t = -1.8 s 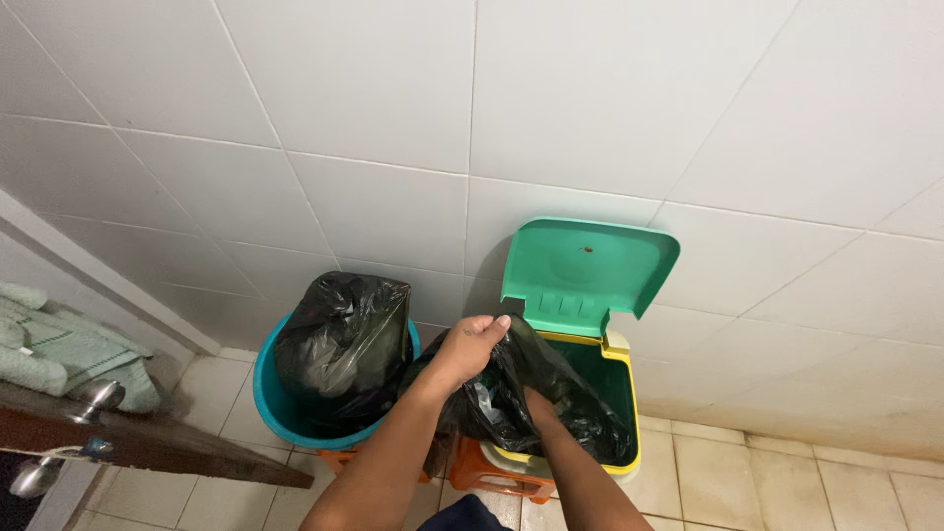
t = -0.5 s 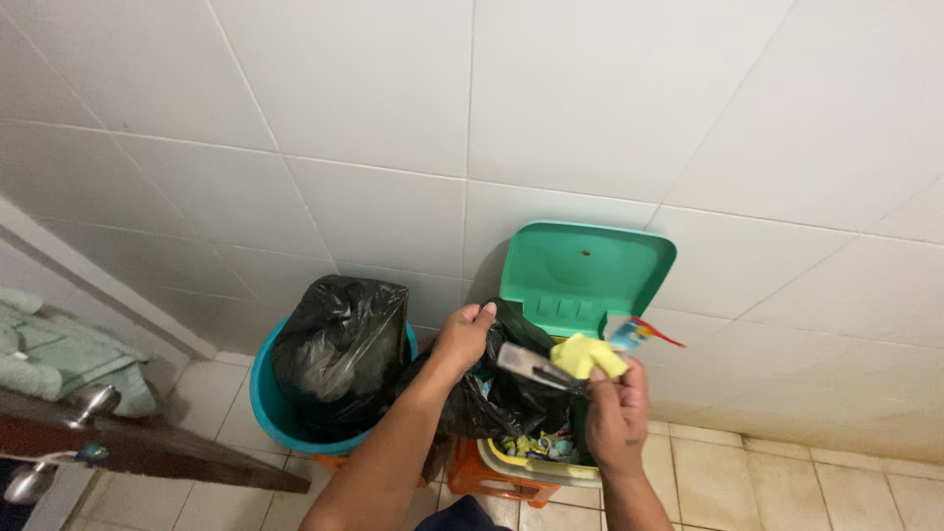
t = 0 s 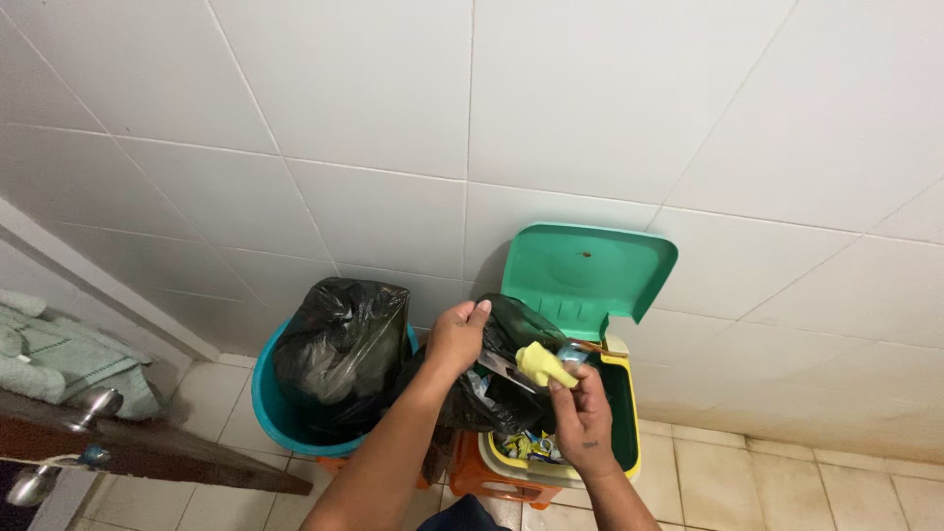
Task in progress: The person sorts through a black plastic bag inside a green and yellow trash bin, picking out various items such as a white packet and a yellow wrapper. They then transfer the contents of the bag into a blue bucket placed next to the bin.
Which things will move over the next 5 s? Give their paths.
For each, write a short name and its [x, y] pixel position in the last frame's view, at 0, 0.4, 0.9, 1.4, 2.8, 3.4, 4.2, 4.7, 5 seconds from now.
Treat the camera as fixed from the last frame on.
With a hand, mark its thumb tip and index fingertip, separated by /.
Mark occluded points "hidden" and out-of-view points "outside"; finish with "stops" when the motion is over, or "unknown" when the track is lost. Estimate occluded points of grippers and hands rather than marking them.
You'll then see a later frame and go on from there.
small filled black plastic bag: [494, 376] [506, 359] [502, 360] [504, 368] [501, 381] [497, 392] [493, 390] [492, 385] [486, 383]
yellow wrapper bunched with a flat clear packet: [537, 366] [487, 377] [480, 382] hidden hidden hidden hidden hidden hidden
crumpled brown scrap: hidden hidden hidden hidden hidden hidden hidden [545, 365] [516, 376]
left hand: [486, 301]/[480, 325] [504, 304]/[492, 332] [493, 302]/[488, 330] [488, 311]/[485, 333] [472, 305]/[473, 318] [500, 314]/[497, 335] [491, 314]/[483, 338] [486, 303]/[491, 315] [487, 301]/[493, 312]
right hand: [555, 385]/[557, 370] [490, 384]/[492, 363] [475, 386]/[467, 369] [476, 411]/[476, 369] [474, 442]/[500, 458] [515, 374]/[506, 366] [529, 405]/[529, 400] [562, 359]/[563, 344] [531, 375]/[539, 356]

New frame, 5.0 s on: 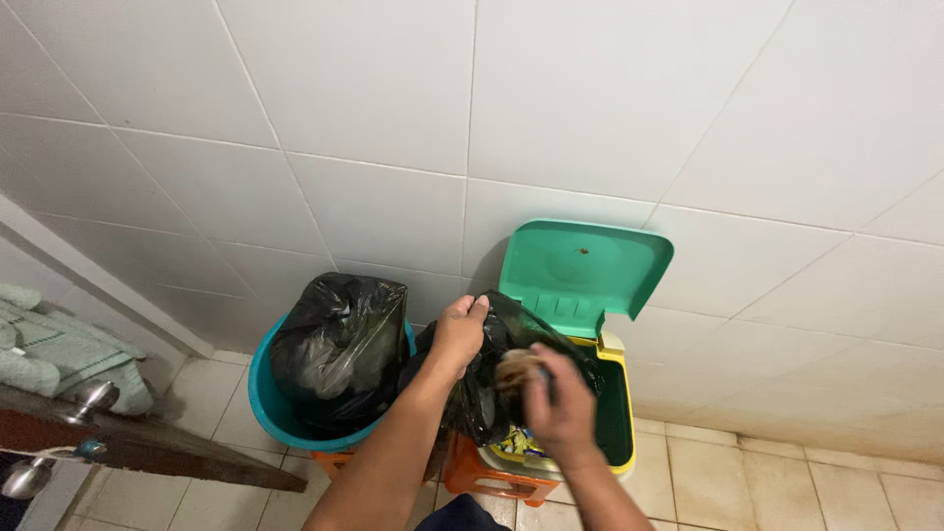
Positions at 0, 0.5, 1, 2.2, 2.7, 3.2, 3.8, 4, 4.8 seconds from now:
small filled black plastic bag: [484, 378] [500, 355] [503, 356] [494, 378] stops
crumpled brown scrap: [515, 370] hidden hidden hidden [488, 405] stops
right hand: [530, 369]/[538, 350] [479, 384]/[478, 385] [469, 388]/[471, 384] [540, 359]/[531, 361] [517, 389]/[514, 392] [500, 391]/[500, 391] [501, 392]/[503, 388] [492, 368]/[493, 362] [492, 372]/[492, 363]

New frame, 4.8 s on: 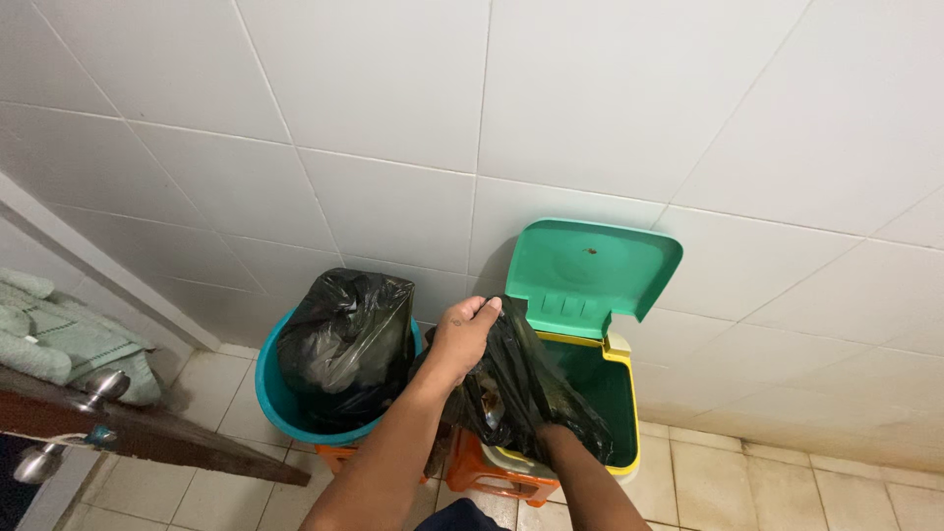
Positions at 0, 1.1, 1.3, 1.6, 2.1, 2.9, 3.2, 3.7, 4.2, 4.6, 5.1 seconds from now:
small filled black plastic bag: [501, 383] [493, 384] [489, 386] [486, 383] [505, 370] [502, 365] [481, 376] [494, 382] [501, 384] [503, 386] [495, 388]
crumpled clear plastic wrap: hidden hidden [525, 398] [530, 363] [481, 399] hidden hidden hidden hidden hidden hidden
left hand: [497, 300]/[500, 308] [493, 308]/[484, 319] [492, 307]/[482, 310] [490, 306]/[485, 317] [500, 304]/[501, 314] [499, 304]/[499, 319] [497, 303]/[493, 308] [509, 307]/[491, 312] [514, 331]/[500, 318] [515, 327]/[508, 319] [505, 306]/[510, 330]
right hand: [497, 373]/[497, 364] [526, 403]/[524, 387] [543, 388]/[534, 359] [567, 354]/[556, 344] [479, 406]/[478, 394] [467, 403]/[467, 389] [502, 389]/[496, 376] [531, 336]/[526, 337] [542, 321]/[541, 324] [532, 319]/[537, 310] [545, 326]/[547, 323]

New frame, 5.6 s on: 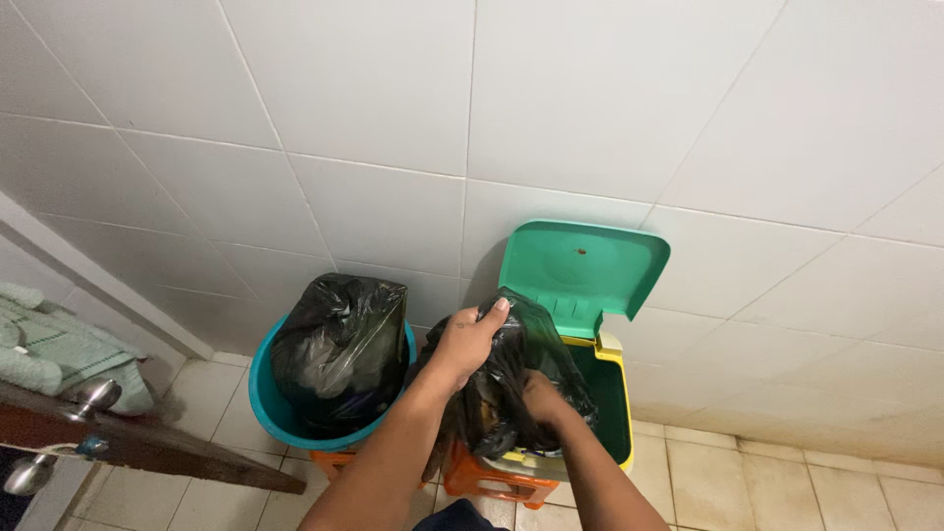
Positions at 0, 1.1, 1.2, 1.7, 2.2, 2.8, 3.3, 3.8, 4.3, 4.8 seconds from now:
small filled black plastic bag: [494, 383] [496, 382] [496, 381] [494, 379] [493, 363] [496, 348] [494, 358] [492, 371] [489, 374] [486, 376]
clear plastic packet with white top: hidden hidden hidden [546, 367] [507, 339] hidden hidden hidden hidden hidden
left hand: [503, 303]/[511, 326] [496, 291]/[499, 321] [496, 288]/[496, 317] [494, 285]/[492, 316] [497, 279]/[501, 304] [503, 289]/[511, 306] [484, 285]/[489, 311] [483, 284]/[489, 310] [483, 288]/[486, 307] [487, 294]/[491, 317]
right hand: [505, 393]/[508, 382] [548, 391]/[546, 384] [549, 382]/[547, 374] [570, 349]/[563, 335] [487, 379]/[487, 363] [488, 376]/[487, 372] [489, 399]/[479, 385] [535, 358]/[539, 359] [554, 425]/[544, 394] [555, 383]/[576, 372]

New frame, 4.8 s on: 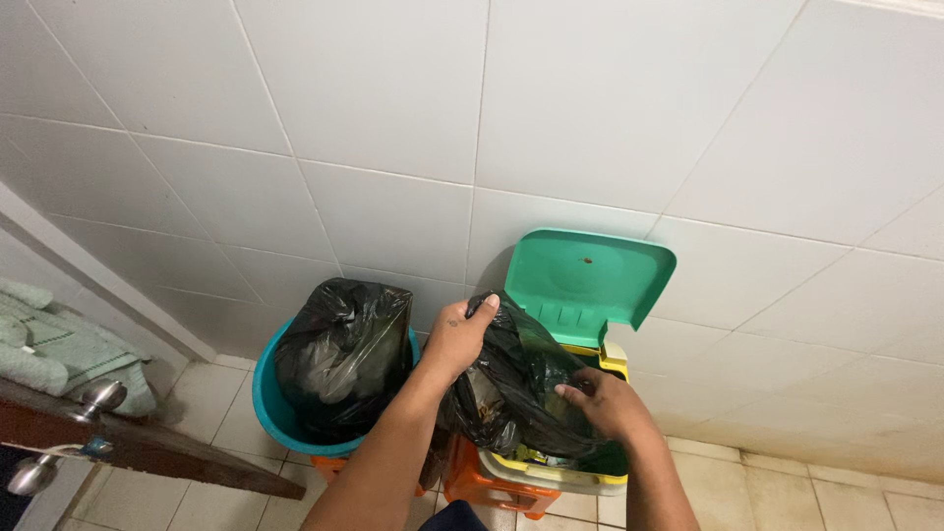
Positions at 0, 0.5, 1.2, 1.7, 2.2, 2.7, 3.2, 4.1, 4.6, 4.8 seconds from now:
small filled black plastic bag: [491, 381] [489, 386] [490, 382] [482, 375] [494, 367] [487, 361] [455, 330] [494, 356] [432, 330] [395, 324]
thin empty black plastic bag: [558, 398] [560, 357] [559, 410] [551, 393] stops
left hand: [493, 298]/[496, 321] [503, 299]/[505, 317] [492, 287]/[498, 308] [494, 286]/[499, 306] [546, 385]/[531, 331] [506, 329]/[511, 310] [479, 324]/[482, 299] [494, 341]/[508, 317] [421, 326]/[431, 292] [384, 323]/[391, 287]
right hand: [559, 389]/[580, 378] [516, 378]/[522, 355] [538, 442]/[552, 438] [492, 436]/[497, 390] [549, 361]/[543, 340] [513, 381]/[567, 297] [494, 329]/[494, 309] [519, 364]/[539, 314] [424, 372]/[437, 309] [392, 360]/[387, 306]

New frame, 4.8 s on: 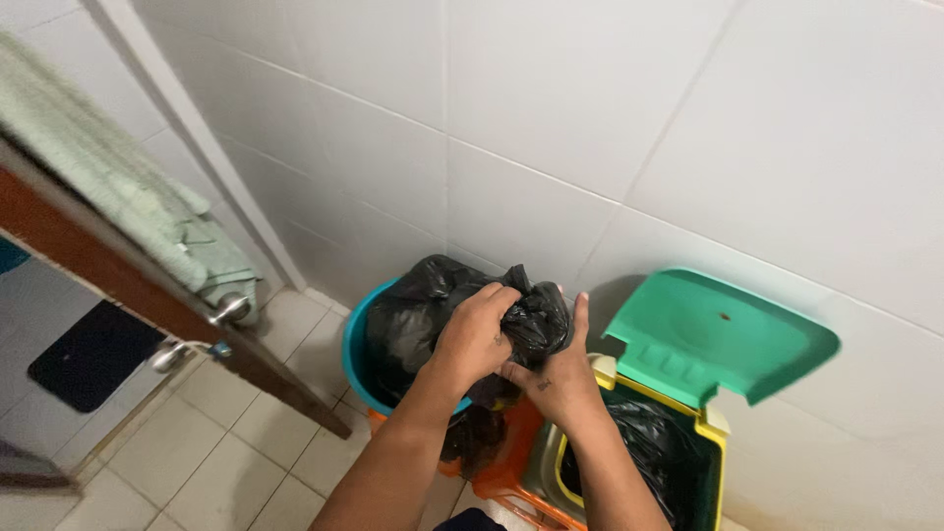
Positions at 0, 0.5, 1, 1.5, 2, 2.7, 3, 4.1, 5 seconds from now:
small filled black plastic bag: [510, 333] [442, 316] [444, 336] [440, 348] [434, 351] [436, 347] [445, 354] [439, 372] [439, 372]
left hand: [499, 328]/[517, 295] [431, 319]/[445, 279] [447, 338]/[449, 312] [454, 362]/[452, 331] [471, 370]/[454, 334] [467, 359]/[454, 338] [455, 354]/[444, 330] [520, 334]/[504, 297] [621, 415]/[619, 397]
right hand: [498, 368]/[509, 313] [435, 355]/[439, 300] [460, 355]/[468, 300] [460, 379]/[464, 318] [456, 389]/[455, 324] [457, 390]/[465, 325] [459, 380]/[473, 340] [521, 367]/[553, 322] [598, 477]/[628, 458]

